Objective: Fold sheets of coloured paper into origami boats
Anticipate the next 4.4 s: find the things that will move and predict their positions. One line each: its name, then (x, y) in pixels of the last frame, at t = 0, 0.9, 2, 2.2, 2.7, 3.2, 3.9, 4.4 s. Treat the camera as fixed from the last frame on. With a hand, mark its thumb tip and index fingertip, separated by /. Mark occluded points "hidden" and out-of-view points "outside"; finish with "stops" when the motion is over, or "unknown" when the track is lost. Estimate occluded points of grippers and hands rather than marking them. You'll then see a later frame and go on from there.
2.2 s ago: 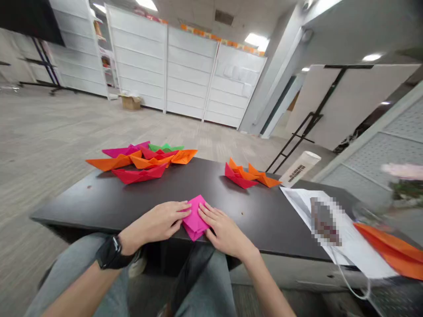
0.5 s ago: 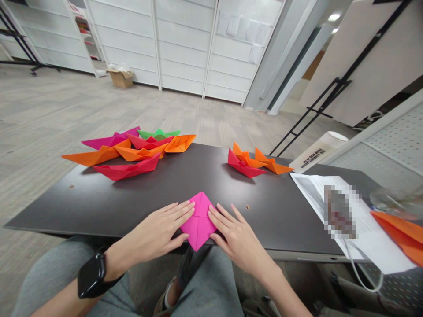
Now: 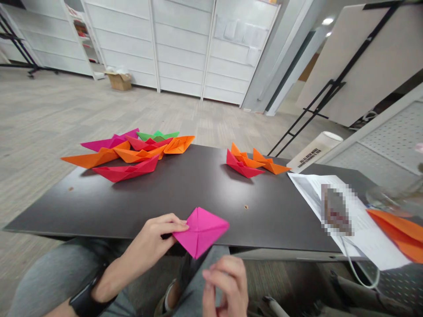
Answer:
magenta origami paper: (200, 232) (186, 224) (196, 213) (199, 210) (192, 227) (188, 216) (193, 211) (189, 214)
left hand: (181, 229)/(189, 230) (171, 254)/(186, 223) (184, 227)/(194, 220) (183, 240)/(195, 221) (164, 240)/(169, 247) (180, 214)/(168, 212) (184, 213)/(178, 210) (172, 212)/(179, 210)
right hand: (215, 275)/(205, 271) (206, 244)/(187, 223) (204, 218)/(194, 214) (197, 244)/(189, 220) (206, 243)/(201, 231) (199, 235)/(195, 229) (203, 214)/(202, 208) (206, 209)/(201, 208)

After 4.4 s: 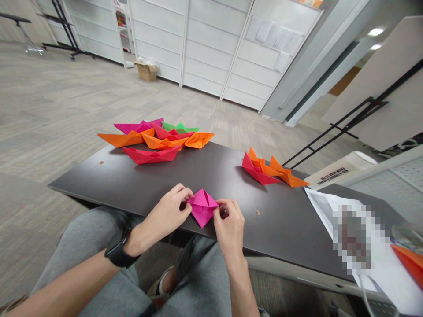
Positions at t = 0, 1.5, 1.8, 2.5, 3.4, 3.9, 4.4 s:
magenta origami paper: (203, 207) (201, 213) (200, 213) (207, 181) (207, 184) (207, 179) (208, 168)
left hand: (187, 202)/(194, 201) (164, 252)/(203, 233) (190, 229)/(198, 207) (204, 172)/(200, 160) (201, 173)/(200, 176) (199, 172)/(194, 164) (196, 171)/(185, 168)
right hand: (220, 206)/(214, 204) (213, 241)/(203, 220) (212, 215)/(212, 208) (219, 173)/(218, 170) (219, 175)/(222, 167) (219, 172)/(221, 170) (225, 168)/(228, 167)

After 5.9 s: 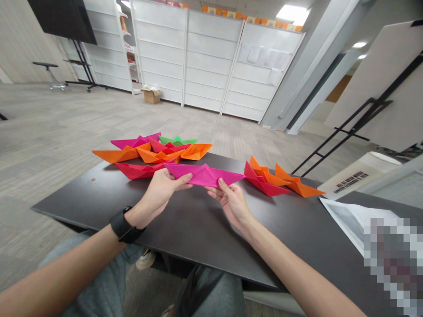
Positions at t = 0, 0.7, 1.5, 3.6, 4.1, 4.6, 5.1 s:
magenta origami paper: (204, 176) (202, 182) (223, 190) (298, 198) stops
red origami paper: (137, 171) (137, 171) (137, 171) (137, 171) (137, 171) (137, 171) (145, 168)
left hand: (196, 176)/(192, 174) (193, 174)/(189, 183) (186, 170)/(190, 173) unknown
right hand: (217, 180)/(213, 182) (222, 184)/(222, 167) (241, 196)/(238, 190) (307, 212)/(304, 205) (306, 198)/(302, 197) (288, 203)/(280, 191) (201, 205)/(209, 217)

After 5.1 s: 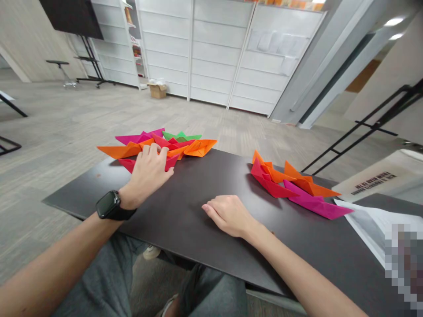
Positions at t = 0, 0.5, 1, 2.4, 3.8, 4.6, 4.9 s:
red origami paper: (149, 164) (171, 178) (213, 192) (201, 197) (202, 197) (202, 207) (205, 212)
left hand: (172, 166)/(168, 156) (173, 180)/(170, 180) (212, 201)/(213, 205) (185, 196)/(192, 185) (196, 183)/(197, 178) (191, 186)/(198, 179) (192, 193)/(195, 173)
right hand: (202, 204)/(211, 216) (213, 197)/(213, 211) (212, 197)/(212, 183) (214, 205)/(220, 207) (218, 203)/(217, 208) (211, 208)/(212, 197) (222, 201)/(216, 201)

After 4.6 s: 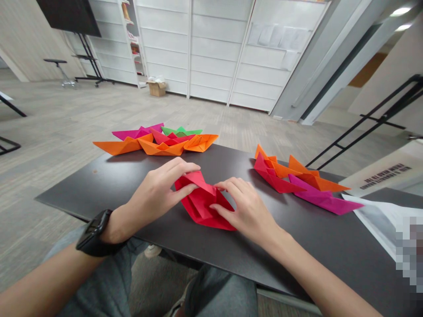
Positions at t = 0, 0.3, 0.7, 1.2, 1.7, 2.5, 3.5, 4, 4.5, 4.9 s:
red origami paper: (204, 203) (207, 208) (212, 206) (217, 199) (210, 170) (214, 170) (230, 190) (239, 194) (233, 195) (228, 195)
left hand: (192, 180)/(199, 172) (194, 188)/(196, 167) (188, 189)/(197, 171) (189, 188)/(196, 192) (175, 167)/(166, 156) (182, 167)/(175, 156) (227, 251)/(235, 201) (230, 241)/(229, 191) (208, 211)/(215, 209) (194, 214)/(206, 220)
right hand: (214, 203)/(215, 192) (226, 197)/(219, 196) (227, 189)/(223, 192) (226, 188)/(229, 190) (235, 177)/(238, 177) (246, 164)/(248, 167) (243, 169)/(238, 167) unknown

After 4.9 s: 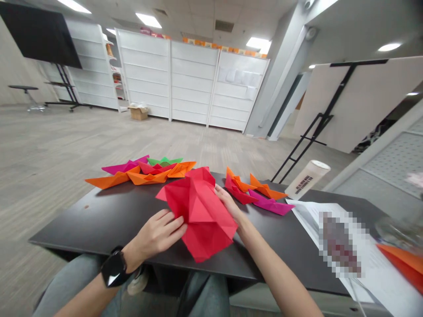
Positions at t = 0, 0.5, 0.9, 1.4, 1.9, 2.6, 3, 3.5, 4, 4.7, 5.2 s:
red origami paper: (200, 211) (192, 255) (189, 262) (192, 256) (184, 261) (194, 227) (197, 225) (196, 223) (185, 243) (185, 254) (188, 231)
left hand: (176, 228)/(185, 231) (169, 296)/(180, 293) outside (144, 291)/(173, 245) (150, 264)/(167, 250) (168, 228)/(169, 220) (186, 249)/(195, 230) unknown
right hand: (210, 191)/(207, 191) (212, 208)/(207, 199) (206, 245)/(202, 225) (219, 243)/(209, 229) (237, 286)/(212, 248) (225, 245)/(221, 228) (188, 255)/(190, 228) (205, 260)/(208, 239) (202, 294)/(199, 252) (211, 267)/(198, 258) (211, 244)/(212, 225)

